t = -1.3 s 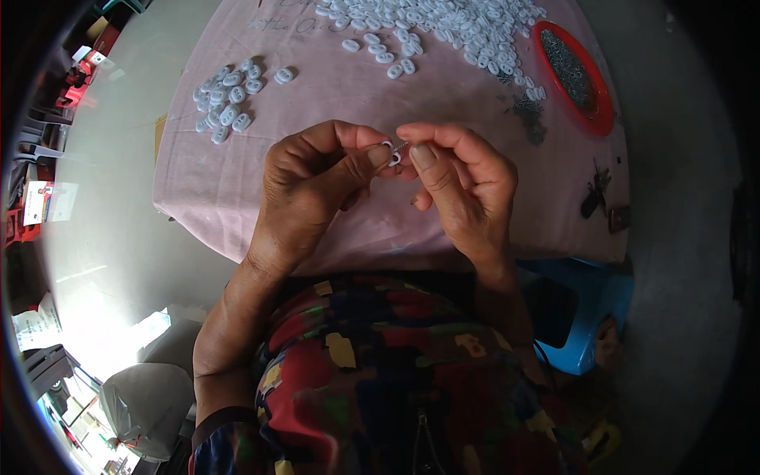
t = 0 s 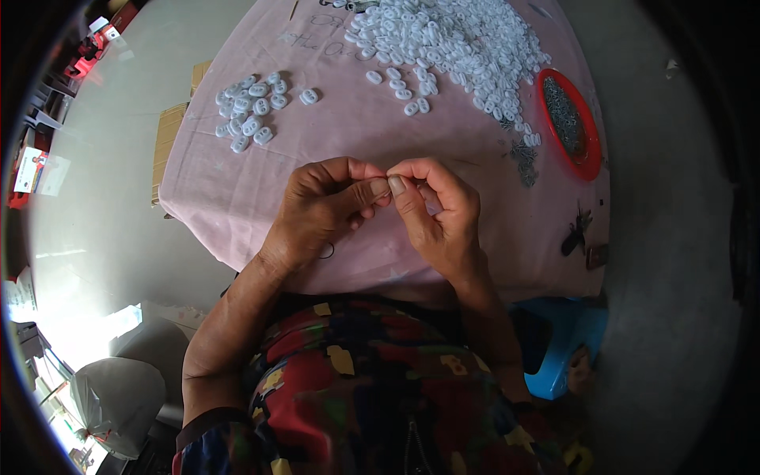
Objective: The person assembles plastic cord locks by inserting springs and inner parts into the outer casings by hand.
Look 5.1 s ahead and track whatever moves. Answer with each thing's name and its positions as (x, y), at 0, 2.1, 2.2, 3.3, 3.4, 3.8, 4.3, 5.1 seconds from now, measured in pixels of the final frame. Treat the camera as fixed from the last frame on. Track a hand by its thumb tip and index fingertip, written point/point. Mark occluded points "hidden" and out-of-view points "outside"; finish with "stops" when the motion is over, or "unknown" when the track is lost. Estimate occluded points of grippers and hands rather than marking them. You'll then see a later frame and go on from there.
white oval cord lock casing: hidden (427, 167) (427, 167) (416, 170) (415, 170) (407, 172) stops
left hand: (378, 183)/(384, 180) (380, 174)/(389, 161) (380, 174)/(388, 161) (391, 185)/(394, 163) (392, 185)/(393, 164) (385, 185)/(390, 169) (384, 180)/(386, 168) (382, 173)/(382, 165)
right hand: (400, 181)/(395, 175) (431, 172)/(428, 150) (430, 174)/(427, 149) (428, 176)/(420, 153) (427, 177)/(418, 153) (419, 178)/(411, 155) (415, 182)/(411, 158) (413, 176)/(406, 155)

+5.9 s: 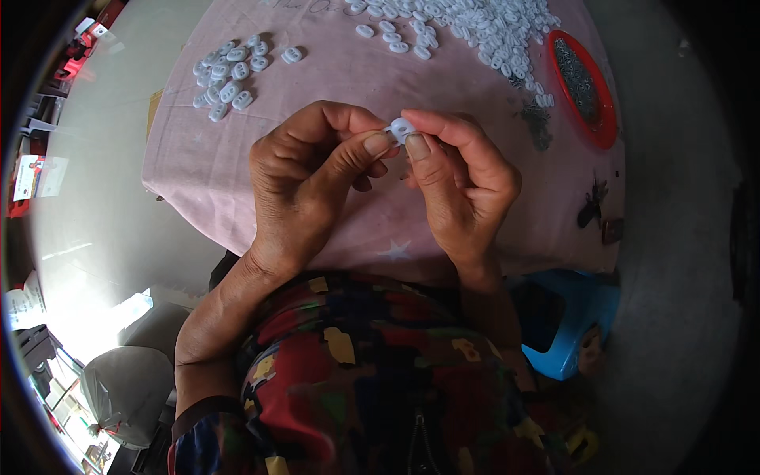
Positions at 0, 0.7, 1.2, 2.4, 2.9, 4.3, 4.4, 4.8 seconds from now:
white two-ring inner part of cord lock: (391, 134) (392, 136) (397, 133) (399, 134) (376, 122) hidden hidden hidden
white oval cord lock casing: (403, 131) (404, 130) (411, 125) (417, 121) (433, 107) (403, 109) (400, 108) (405, 114)
thin wooden toothpick: hidden hidden hidden hidden hidden (462, 114) (461, 115) (478, 115)
left hand: (383, 139)/(381, 131) (381, 137)/(383, 129) (384, 131)/(384, 124) (383, 131)/(389, 124) (362, 115)/(371, 116) (386, 109)/(399, 107) (383, 108)/(398, 103) (393, 114)/(403, 107)
right hand: (418, 143)/(414, 116) (416, 141)/(415, 112) (427, 135)/(417, 109) (431, 139)/(428, 102) (453, 114)/(441, 93) (477, 120)/(482, 117) (477, 121)/(481, 117) (488, 128)/(486, 116)

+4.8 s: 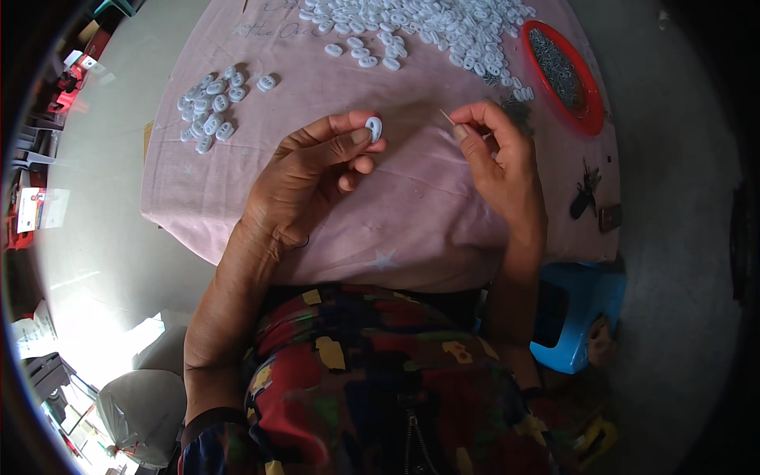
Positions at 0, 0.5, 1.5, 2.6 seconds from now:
white oval cord lock casing: (373, 129) (400, 110) (433, 80) (409, 69)
thin wooden toothpick: (449, 119) (420, 124) (441, 96) hidden
left hand: (360, 131)/(372, 123) (386, 114)/(396, 96) (426, 73)/(430, 71) (404, 72)/(403, 66)
right hand: (460, 131)/(456, 119) (441, 135)/(436, 122) (461, 104)/(459, 95) (418, 77)/(413, 73)

